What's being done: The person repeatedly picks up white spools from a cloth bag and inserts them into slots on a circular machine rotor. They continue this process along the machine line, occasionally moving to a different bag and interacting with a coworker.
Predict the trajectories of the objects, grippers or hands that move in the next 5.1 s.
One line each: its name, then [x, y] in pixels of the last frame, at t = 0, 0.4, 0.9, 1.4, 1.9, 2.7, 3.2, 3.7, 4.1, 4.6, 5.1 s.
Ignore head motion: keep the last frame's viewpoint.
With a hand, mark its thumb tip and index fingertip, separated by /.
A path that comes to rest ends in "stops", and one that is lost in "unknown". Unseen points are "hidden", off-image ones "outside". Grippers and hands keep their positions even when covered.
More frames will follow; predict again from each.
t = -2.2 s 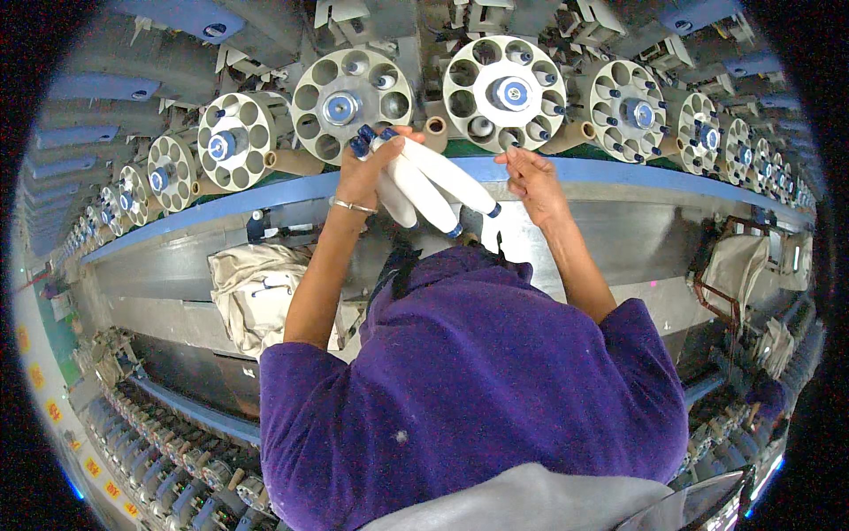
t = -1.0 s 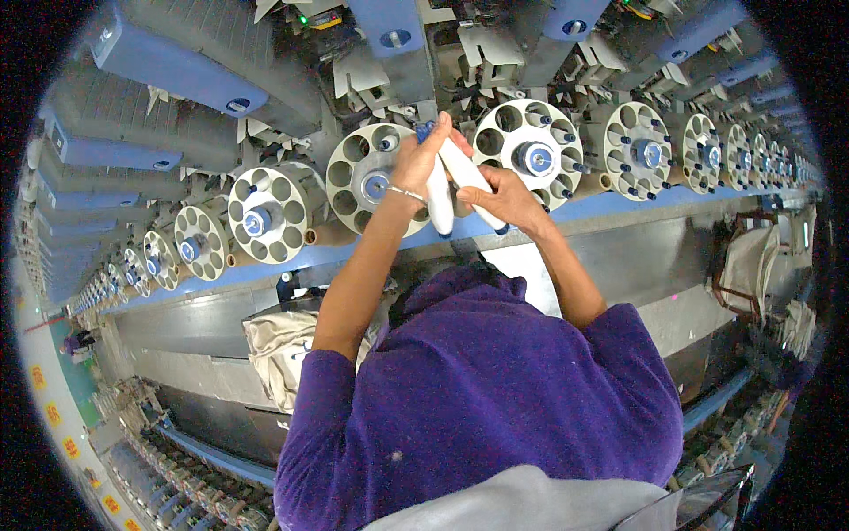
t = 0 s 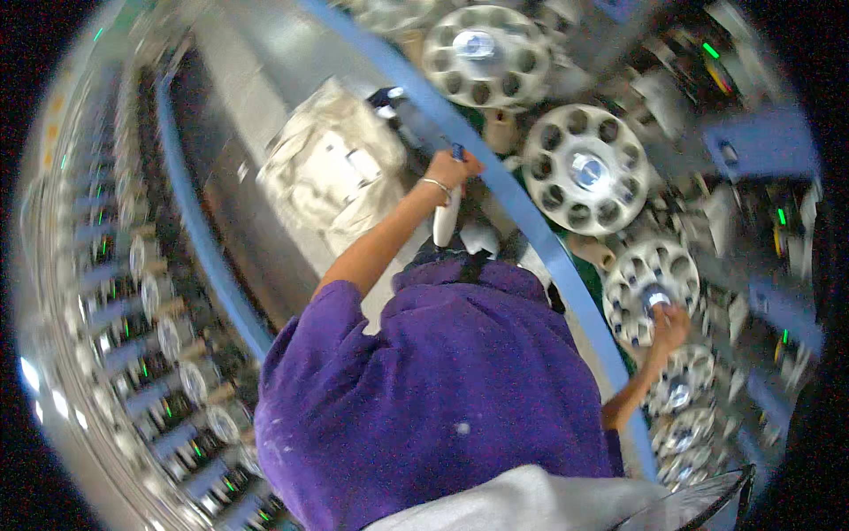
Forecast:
bunch of white spools: [450, 202] [341, 200] [356, 176] [351, 155] [337, 148] [392, 145] [484, 185] [458, 130] [497, 156] [480, 108] [500, 157]
white spool with blue tips: hidden hidden hidden hidden hidden hidden [603, 246] [612, 229] stops
white spool with blue tips: hidden hidden hidden hidden hidden hidden hidden [521, 205] [582, 230] stops
white spool with blue tips: hidden hidden hidden hidden hidden hidden hidden hidden hidden [531, 174] [549, 210]
left hand: [475, 161]/[471, 167] [346, 180]/[341, 188] [353, 160]/[350, 157] [363, 157]/[364, 157] [356, 145]/[354, 143] [384, 92]/[396, 104] [503, 133]/[513, 142] [489, 82]/[487, 84] [539, 102]/[552, 136] [532, 58]/[519, 74] [560, 108]/[542, 126]
right hand: [666, 307]/[675, 306] [524, 185]/[525, 175] [386, 195]/[385, 178] [379, 179]/[383, 166] [393, 177]/[413, 156] [581, 239]/[579, 225] [610, 253]/[591, 240] [512, 220]/[529, 204] [596, 211]/[585, 209] [513, 183]/[521, 187] [538, 206]/[551, 195]

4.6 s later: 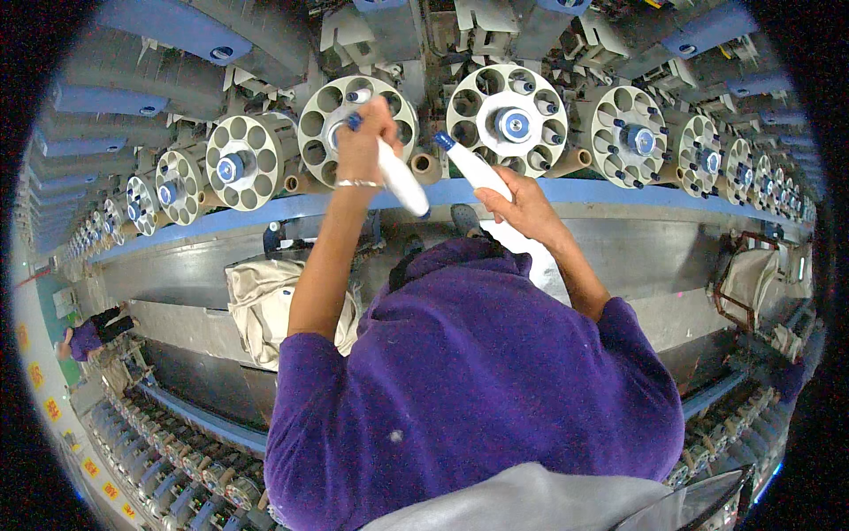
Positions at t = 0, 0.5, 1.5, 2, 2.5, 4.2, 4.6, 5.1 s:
bunch of white spools: [395, 173] [450, 189] [480, 159] hidden hidden hidden hidden hidden
white spool with blue tips: [478, 173] [507, 174] hidden hidden hidden hidden hidden hidden
bunch of white spools: hidden hidden hidden hidden hidden [375, 323] [358, 302] [256, 313]
white spool with blue tips: hidden hidden hidden hidden hidden [308, 298] [313, 315] [267, 271]
left hand: [384, 102]/[390, 122] [445, 113]/[449, 138] [520, 188]/[524, 178] [475, 78]/[479, 69] [343, 321]/[341, 325] [359, 321]/[365, 319] [349, 304]/[351, 304] [249, 306]/[248, 288]
right hand: [476, 193]/[480, 187] [498, 181]/[497, 164] [512, 217]/[511, 221] [549, 110]/[547, 108] [419, 150]/[414, 136] [312, 288]/[311, 272] [323, 331]/[323, 320] [287, 261]/[286, 251]

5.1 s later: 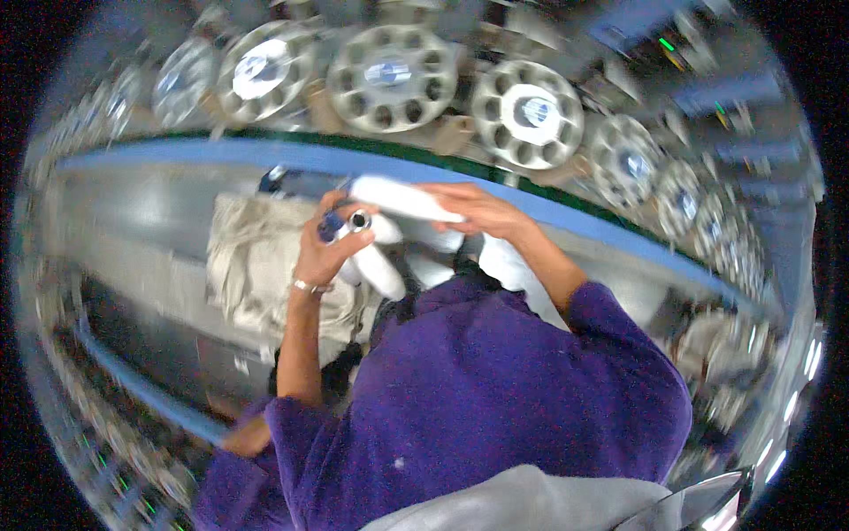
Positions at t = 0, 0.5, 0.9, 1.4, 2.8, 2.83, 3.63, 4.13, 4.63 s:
bunch of white spools: [369, 250] [596, 170] [622, 210] [494, 127] [548, 139] [550, 139] [554, 141] [560, 162] [568, 144]
white spool with blue tips: [402, 200] [635, 155] [645, 207] [614, 194] [583, 130] stops
left hand: [365, 237]/[363, 215] [580, 112]/[573, 104] [623, 149]/[616, 155] [495, 66]/[488, 68] [545, 76]/[557, 100] [546, 77]/[559, 100] [551, 82]/[548, 76] [571, 165]/[582, 160] [539, 75]/[540, 84]
right hand: [440, 196]/[420, 188] [614, 198]/[599, 216] [656, 219]/[644, 196] [606, 214]/[591, 210] [582, 142]/[552, 141] [577, 139]/[549, 137] [552, 130]/[550, 133] [544, 189]/[543, 182] [621, 158]/[627, 155]

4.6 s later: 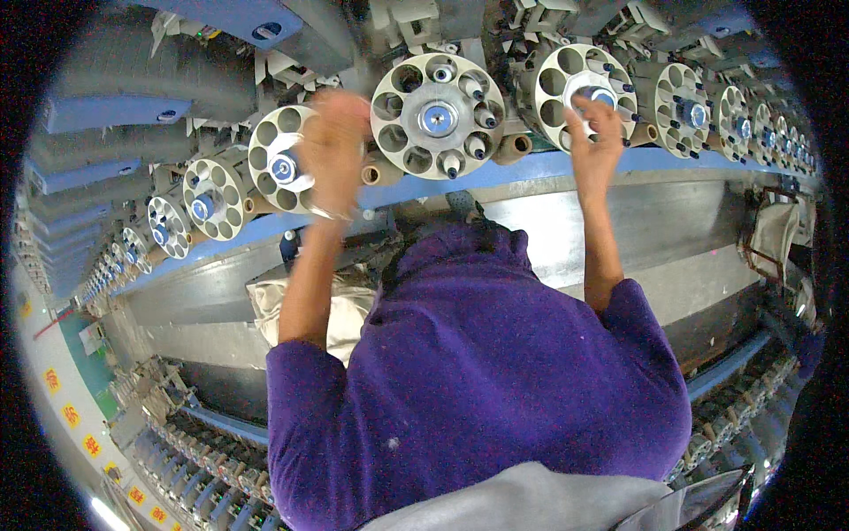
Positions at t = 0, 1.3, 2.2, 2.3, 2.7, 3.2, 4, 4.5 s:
beige cloth bag: [308, 312] [308, 312] [307, 339] [287, 360] [263, 372] [229, 316] stops
bunch of white spools: hidden hidden [255, 388] [255, 388] [255, 388] [255, 388] [233, 351] [209, 343]
white spool with blue tips: hidden hidden [248, 375] [248, 375] [248, 375] [283, 311] [243, 317] [237, 308]
left hand: [372, 115]/[383, 119] [373, 332]/[361, 325] [284, 349]/[278, 348] [260, 376]/[254, 373] [220, 406]/[214, 404] [326, 322]/[330, 323] [319, 316]/[318, 309] [287, 307]/[287, 302]
right hand: [557, 117]/[564, 109] [381, 213]/[371, 194] [325, 319]/[320, 295] [321, 321]/[317, 294] [323, 274]/[318, 256] [328, 289]/[327, 269] [291, 294]/[298, 282] [296, 292]/[289, 267]

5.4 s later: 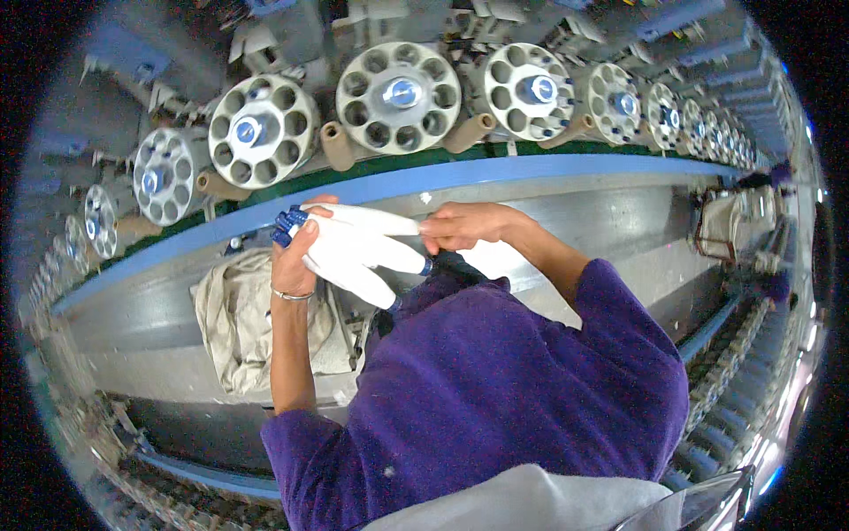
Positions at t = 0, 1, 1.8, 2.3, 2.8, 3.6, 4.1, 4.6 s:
metal trolley: [316, 320] [316, 320] [316, 320] [316, 320] [316, 320] [316, 320] [316, 320] [275, 316]
bunch of white spools: [356, 252] [341, 121] [427, 56] [401, 41] [415, 44] [438, 106] hidden hidden
white spool with blue tips: [369, 220] [378, 116] hidden hidden hidden hidden hidden hidden
white spool with blue tips: hidden hidden hidden [440, 101] [443, 96] [448, 85] hidden hidden
left hand: [315, 226]/[327, 216] [341, 106]/[358, 104] [433, 50]/[428, 63] [368, 5]/[388, 22] [395, 19]/[424, 38] [477, 138]/[475, 148] [290, 208]/[284, 197] [225, 352]/[203, 359]
right hand: [423, 231]/[433, 248] [384, 129]/[375, 123] [473, 39]/[465, 43] [429, 110]/[429, 94] [412, 89]/[436, 72] [477, 82]/[478, 86] [412, 89]/[418, 78] [313, 278]/[334, 268]

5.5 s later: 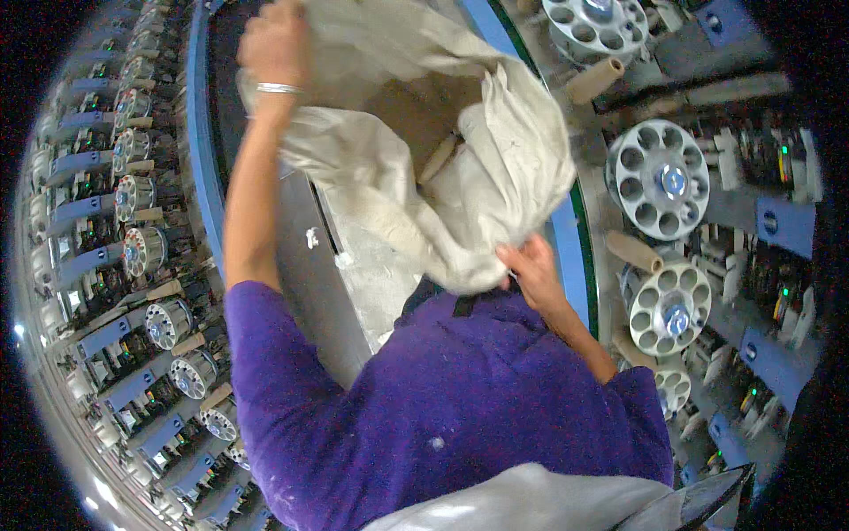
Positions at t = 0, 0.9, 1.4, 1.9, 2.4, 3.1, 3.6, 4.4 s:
beige cloth bag: [418, 139] [404, 49] outside outside outside outside outside outside
metal trolley: hidden [407, 53] outside outside outside outside outside outside
white spool with blue tips: [438, 159] [367, 23] outside outside outside hidden hidden hidden
left hand: [295, 23]/[291, 12] [356, 20]/[356, 20] outside outside outside outside outside outside
right hand: [501, 253]/[499, 234] [528, 132]/[531, 139] outside outside outside outside outside outside

